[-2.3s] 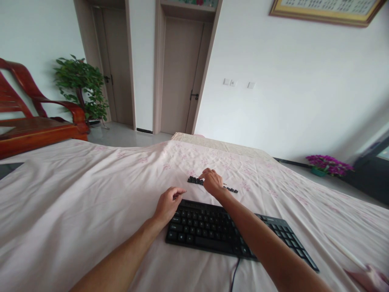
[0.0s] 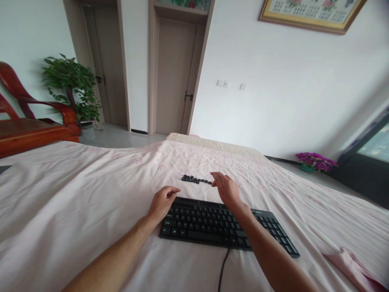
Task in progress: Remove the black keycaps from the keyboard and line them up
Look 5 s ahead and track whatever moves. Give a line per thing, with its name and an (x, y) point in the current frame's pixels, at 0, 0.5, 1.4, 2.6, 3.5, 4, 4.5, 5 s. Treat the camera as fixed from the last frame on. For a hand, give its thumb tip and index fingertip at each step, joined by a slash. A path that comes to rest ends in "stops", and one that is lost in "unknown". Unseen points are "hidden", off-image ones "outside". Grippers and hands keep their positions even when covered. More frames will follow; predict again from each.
white wire keycap puller: hidden hidden (202, 177) (199, 176) (192, 174) (195, 168) (212, 188) (203, 201)
left hand: (175, 193)/(180, 191) (175, 193)/(180, 191) (175, 193)/(180, 191) (175, 193)/(180, 191) (174, 193)/(181, 190) (175, 193)/(181, 191) (175, 194)/(180, 192) (183, 197)/(187, 195)
right hand: (216, 176)/(210, 175) (210, 179)/(199, 176) (207, 179)/(199, 176) (204, 178)/(196, 176) (196, 177)/(189, 177) (199, 171)/(193, 168) (212, 185)/(211, 186) (205, 191)/(202, 199)

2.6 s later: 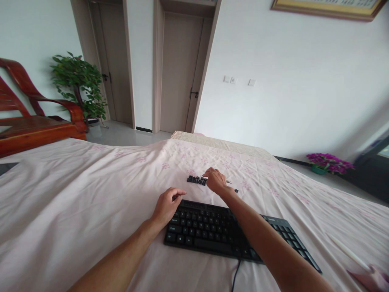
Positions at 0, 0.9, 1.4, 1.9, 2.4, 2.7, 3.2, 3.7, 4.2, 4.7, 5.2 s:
white wire keycap puller: (205, 178) (198, 176) (202, 169) (220, 192) (212, 207) (209, 200) (218, 204) (222, 208) (204, 209) (213, 196) hidden
black keycap: hidden hidden hidden hidden hidden hidden hidden hidden hidden (206, 196) (208, 184)
left hand: (180, 196)/(186, 194) (180, 196)/(186, 193) (180, 196)/(187, 194) (181, 198)/(186, 195) (189, 201)/(193, 198) (193, 207)/(200, 206) (202, 214)/(204, 210) (202, 211)/(205, 208) (197, 208)/(200, 195) (197, 209)/(202, 197) (197, 207)/(202, 203)
right hand: (211, 180)/(203, 177) (203, 178)/(195, 179) (206, 173)/(199, 169) (221, 189)/(220, 190) (214, 196)/(210, 205) (206, 201)/(204, 209) (213, 204)/(206, 210) (220, 206)/(210, 208) (205, 206)/(202, 204) (210, 195)/(208, 195) (212, 183)/(211, 184)

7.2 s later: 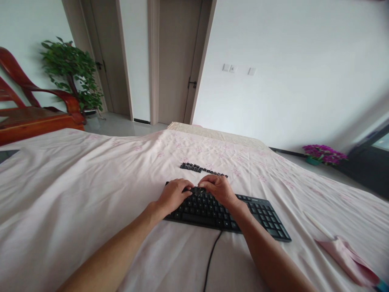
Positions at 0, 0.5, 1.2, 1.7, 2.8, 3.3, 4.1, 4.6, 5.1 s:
white wire keycap puller: (201, 185) (202, 188) (206, 190) (210, 190) (208, 172) (209, 169) (210, 165) (203, 187) (206, 183)
left hand: (190, 193)/(194, 189) (194, 193)/(194, 195) (202, 195)/(199, 196) (198, 191)/(199, 185) (193, 189)/(197, 177) (192, 189)/(198, 184) (193, 189)/(198, 184) (194, 190)/(199, 186) (195, 191)/(200, 189)
right hand: (200, 184)/(199, 187) (194, 190)/(193, 193) (204, 187)/(200, 194) (204, 191)/(198, 190) (206, 175)/(206, 177) (207, 170)/(208, 172) (209, 164)/(207, 169) (206, 183)/(205, 183) (201, 188)/(197, 192)

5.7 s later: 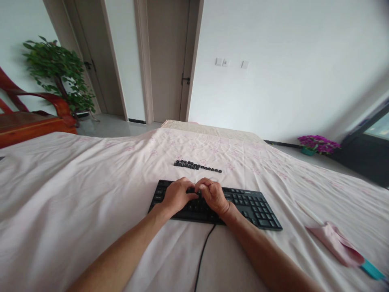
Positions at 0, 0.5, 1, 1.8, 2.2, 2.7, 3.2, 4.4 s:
white wire keycap puller: (201, 187) (211, 189) (198, 182) hidden hidden hidden (208, 169) hidden
left hand: (197, 197)/(196, 192) (197, 191)/(195, 189) (194, 189)/(194, 185) (190, 190)/(196, 184) (190, 190)/(195, 185) (190, 190)/(196, 185) (191, 190)/(195, 185) (198, 195)/(199, 192)
right hand: (199, 183)/(196, 191) (204, 186)/(198, 190) (200, 182)/(195, 180) (207, 167)/(207, 168) (204, 166)/(203, 167) (203, 166)/(203, 167) (209, 158)/(204, 166) (204, 183)/(200, 193)

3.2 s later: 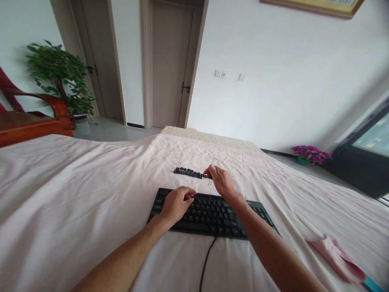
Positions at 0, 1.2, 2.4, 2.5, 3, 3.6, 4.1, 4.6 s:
white wire keycap puller: (210, 178) hidden (203, 196) (204, 195) hidden hidden hidden (210, 189)
black keycap: hidden hidden (199, 196) (199, 196) (206, 178) stops
left hand: (191, 199)/(196, 195) (199, 205)/(200, 202) (196, 197)/(196, 181) (196, 197)/(196, 181) (194, 197)/(197, 182) (194, 197)/(197, 183) (194, 197)/(197, 184) (195, 199)/(200, 189)
right hand: (211, 167)/(205, 175) (206, 193)/(201, 203) (201, 195)/(200, 196) (202, 194)/(201, 196) (210, 177)/(209, 178) (207, 176)/(208, 179) (208, 174)/(209, 177) (214, 175)/(209, 182)

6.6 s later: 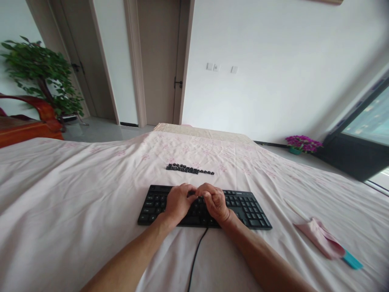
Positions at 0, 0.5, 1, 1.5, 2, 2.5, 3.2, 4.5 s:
white wire keycap puller: hidden hidden (203, 193) (203, 195) (202, 184) (201, 181) hidden (202, 168)
black keycap: hidden hidden (199, 195) (199, 196) (191, 189) (192, 189) (201, 173) (199, 172)
left hand: (197, 195)/(198, 194) (197, 196)/(198, 195) (199, 197)/(197, 193) (199, 199)/(197, 196) (192, 191)/(193, 186) (192, 191)/(192, 186) (190, 193)/(195, 186) (190, 193)/(195, 188)
right hand: (204, 192)/(199, 198) (203, 195)/(197, 199) (215, 180)/(206, 191) (214, 184)/(204, 196) (204, 180)/(197, 179) (195, 188)/(196, 188) (204, 173)/(204, 173) (204, 169)/(199, 169)

